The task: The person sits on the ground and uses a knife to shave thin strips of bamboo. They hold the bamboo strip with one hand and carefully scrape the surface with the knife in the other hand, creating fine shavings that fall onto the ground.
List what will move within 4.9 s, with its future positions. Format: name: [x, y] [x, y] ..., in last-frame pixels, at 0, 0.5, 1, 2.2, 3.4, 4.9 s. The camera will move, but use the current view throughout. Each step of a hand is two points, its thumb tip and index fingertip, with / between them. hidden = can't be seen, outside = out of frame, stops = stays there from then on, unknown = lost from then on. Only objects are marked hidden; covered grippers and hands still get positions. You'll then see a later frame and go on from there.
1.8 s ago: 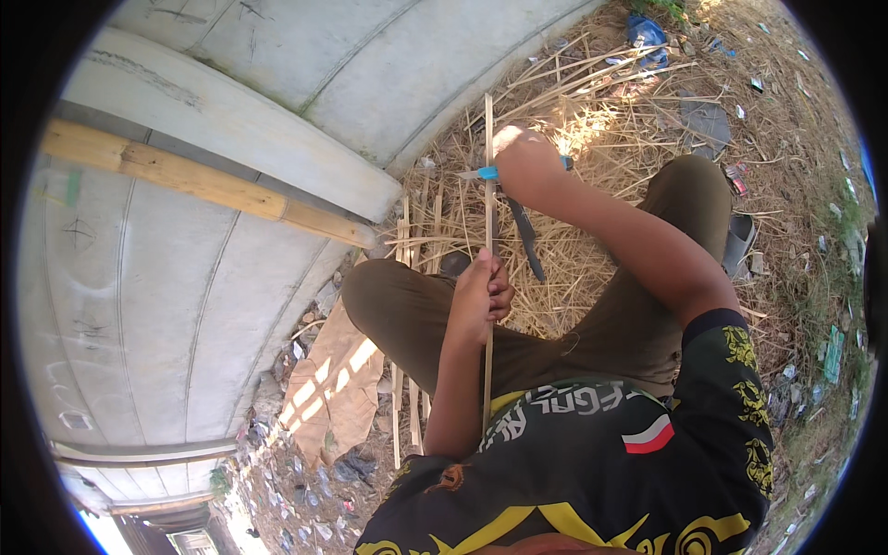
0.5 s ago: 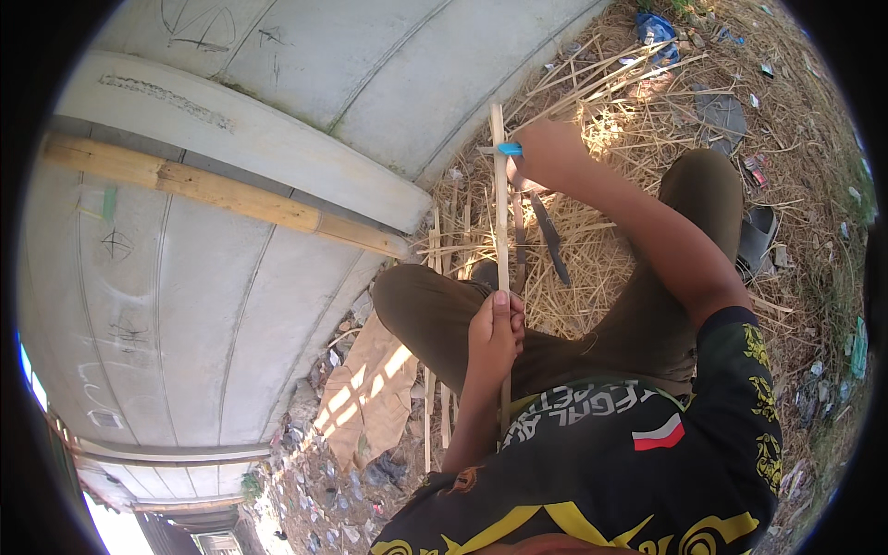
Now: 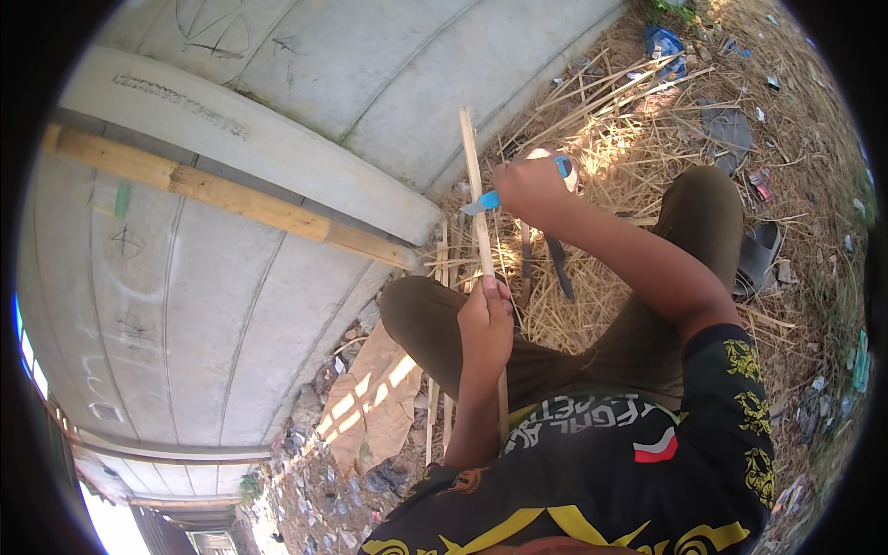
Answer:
long thin bamboo strip: [487, 271] [513, 269] [491, 248] [502, 231] [512, 226] [490, 246]
blue utility knife: [505, 194] [546, 106] [507, 170] [526, 121] [528, 100] [516, 142]
left hand: [491, 281]/[507, 300] [513, 294]/[527, 310] [486, 260]/[504, 282] [506, 251]/[521, 272] [519, 254]/[522, 270] [478, 258]/[498, 259]
right hand: [512, 189]/[515, 188] [545, 111]/[550, 114] [507, 164]/[514, 162] [535, 113]/[538, 111] [536, 102]/[538, 104] [519, 144]/[522, 146]

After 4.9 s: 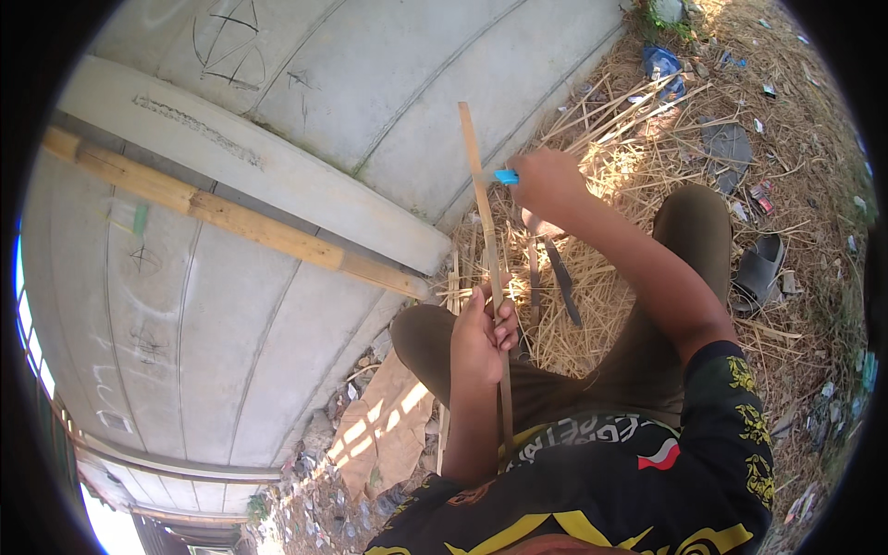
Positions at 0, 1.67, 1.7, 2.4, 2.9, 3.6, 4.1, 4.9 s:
long thin bamboo strip: [494, 277] [480, 255] [480, 252] [516, 253] [204, 316] [474, 202] [479, 240] [507, 211]
blue utility knife: [518, 176] [506, 193] [506, 195] [617, 74] [609, 92] [553, 154] [532, 167] [530, 174]
left hand: [483, 289]/[502, 289] [487, 273]/[489, 276] [488, 273]/[489, 276] [522, 284]/[518, 283] [172, 387]/[174, 369] [427, 315]/[431, 303] [458, 310]/[468, 297] [513, 316]/[525, 334]
right hand: [521, 178]/[524, 180] [506, 188]/[513, 187] [506, 187]/[513, 186] [596, 74]/[608, 96] [577, 81]/[592, 101] [543, 96]/[526, 112] [494, 152]/[507, 166] [517, 178]/[521, 166]

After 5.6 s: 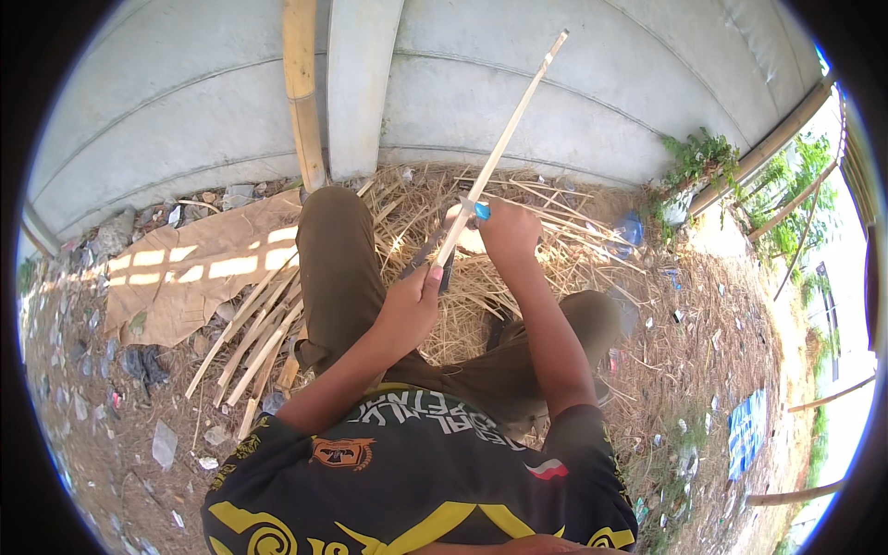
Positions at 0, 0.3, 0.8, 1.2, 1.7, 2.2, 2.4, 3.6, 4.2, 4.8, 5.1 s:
long thin bamboo strip: [476, 191] [481, 187] [477, 173] [508, 185] [518, 206] [521, 215] [531, 241] [475, 229] [497, 231] [505, 275] [474, 245]
blue utility knife: [488, 214] [483, 232] [495, 172] [516, 213] [553, 196] [580, 171] [564, 228] [495, 229] [521, 214] [583, 217] [515, 223]
left hand: [436, 273]/[432, 291] [443, 260]/[432, 277] [441, 253]/[429, 269] [447, 273]/[433, 293] [458, 289]/[443, 304] [418, 329]/[402, 344] [395, 336]/[382, 358] [464, 251]/[454, 271] [476, 262]/[463, 284] [448, 330]/[425, 347] [428, 298]/[417, 322]
right hand: [479, 216]/[490, 217] [478, 220]/[483, 226] [490, 175]/[496, 178] [512, 203]/[519, 206] [546, 193]/[550, 194] [572, 163]/[567, 178] [585, 192]/[557, 188] [496, 220]/[500, 224] [528, 210]/[527, 213] [582, 220]/[577, 220] [513, 228]/[510, 230]

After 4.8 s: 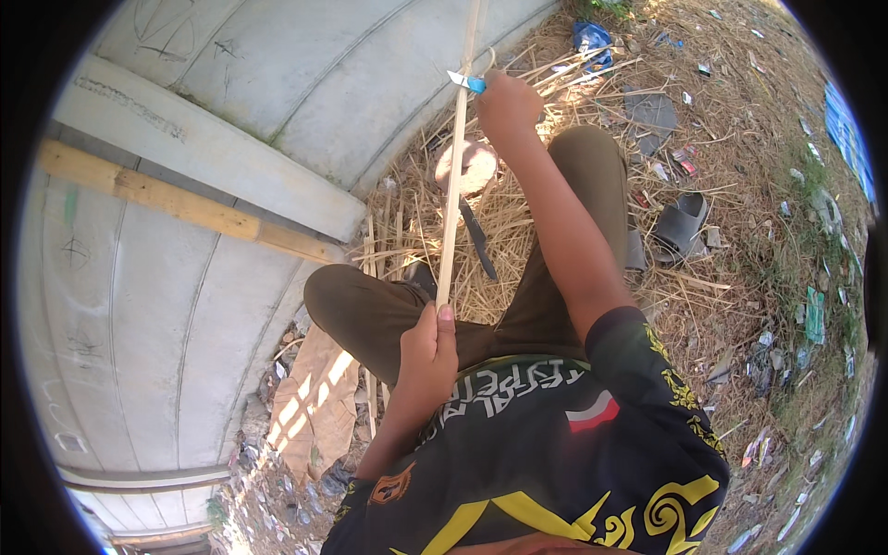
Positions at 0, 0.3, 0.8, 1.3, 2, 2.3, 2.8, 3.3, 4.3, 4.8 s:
long thin bamboo strip: [451, 215] [409, 218] [395, 209] [415, 216] [413, 205] [427, 202] [425, 193] [366, 204] [437, 223] [438, 212]
blue utility knife: [484, 87] [443, 155] [424, 171] [446, 116] [459, 113] [465, 121] [451, 134] [481, 126] [464, 126] [506, 55]
left hand: [442, 305]/[443, 330] [415, 290]/[426, 314] [402, 269]/[416, 296] [416, 328]/[424, 354] [425, 332]/[435, 351] [433, 329]/[442, 347] [432, 185]/[431, 182] [365, 177]/[382, 189] [438, 204]/[448, 215] [445, 226]/[455, 241]
right hand: [485, 91]/[484, 95] [445, 159]/[446, 163] [425, 169]/[429, 170] [446, 119]/[453, 119] [407, 125]/[429, 134] [430, 137]/[442, 142] [430, 138]/[432, 135] [472, 129]/[476, 120] [462, 124]/[466, 124] [513, 63]/[515, 63]

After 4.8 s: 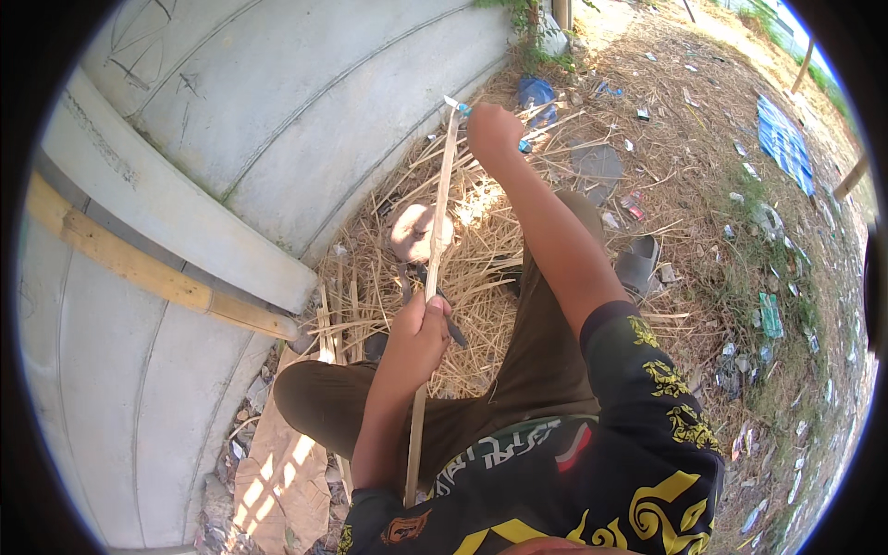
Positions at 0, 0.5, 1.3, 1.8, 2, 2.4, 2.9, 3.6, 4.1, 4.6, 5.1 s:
long thin bamboo strip: [431, 289] [392, 288] [443, 278] [375, 290] [380, 284] [432, 325] [351, 293] [410, 300] [345, 299] [345, 280] [422, 314]
blue utility knife: [479, 118] [417, 177] [518, 74] [394, 225] [390, 210] [476, 88] [375, 229] [434, 92] [364, 196] [362, 222] [469, 75]
left hand: [441, 303]/[450, 318] [394, 279]/[407, 293] [443, 327]/[454, 346] [377, 276]/[393, 291] [382, 274]/[397, 291] [436, 370]/[448, 384] [356, 299]/[375, 313] [414, 343]/[430, 359] [354, 320]/[373, 332] [336, 287]/[362, 315] [419, 352]/[438, 375]
right hand: [486, 127]/[486, 126] [419, 179]/[425, 175] [508, 85]/[511, 89] [394, 223]/[396, 220] [391, 207]/[393, 204] [466, 99]/[468, 106] [373, 227]/[377, 220] [428, 96]/[433, 99] [365, 199]/[367, 200] [350, 226]/[352, 214] [461, 84]/[460, 94]

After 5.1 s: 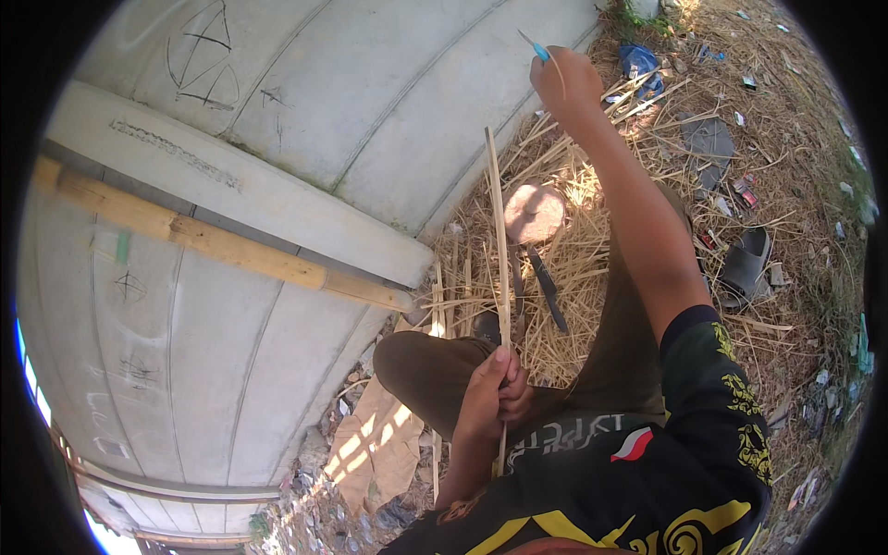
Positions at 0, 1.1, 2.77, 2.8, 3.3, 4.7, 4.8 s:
long thin bamboo strip: [505, 305] [471, 295] [444, 279] [449, 277] [481, 283] [537, 316] [476, 364]
blue utility knife: [547, 58] [497, 117] [458, 212] [463, 210] [491, 142] [488, 149] [545, 97]
left hand: [497, 341]/[512, 365] [470, 326]/[489, 338] [449, 291]/[467, 313] [452, 290]/[470, 313] [483, 309]/[496, 336] [499, 414]/[505, 433] [485, 436]/[494, 454]
right hand: [540, 68]/[543, 78] [493, 117]/[502, 122] [450, 207]/[453, 202] [453, 204]/[456, 199] [476, 127]/[484, 125] [498, 164]/[503, 165] [533, 118]/[541, 122]

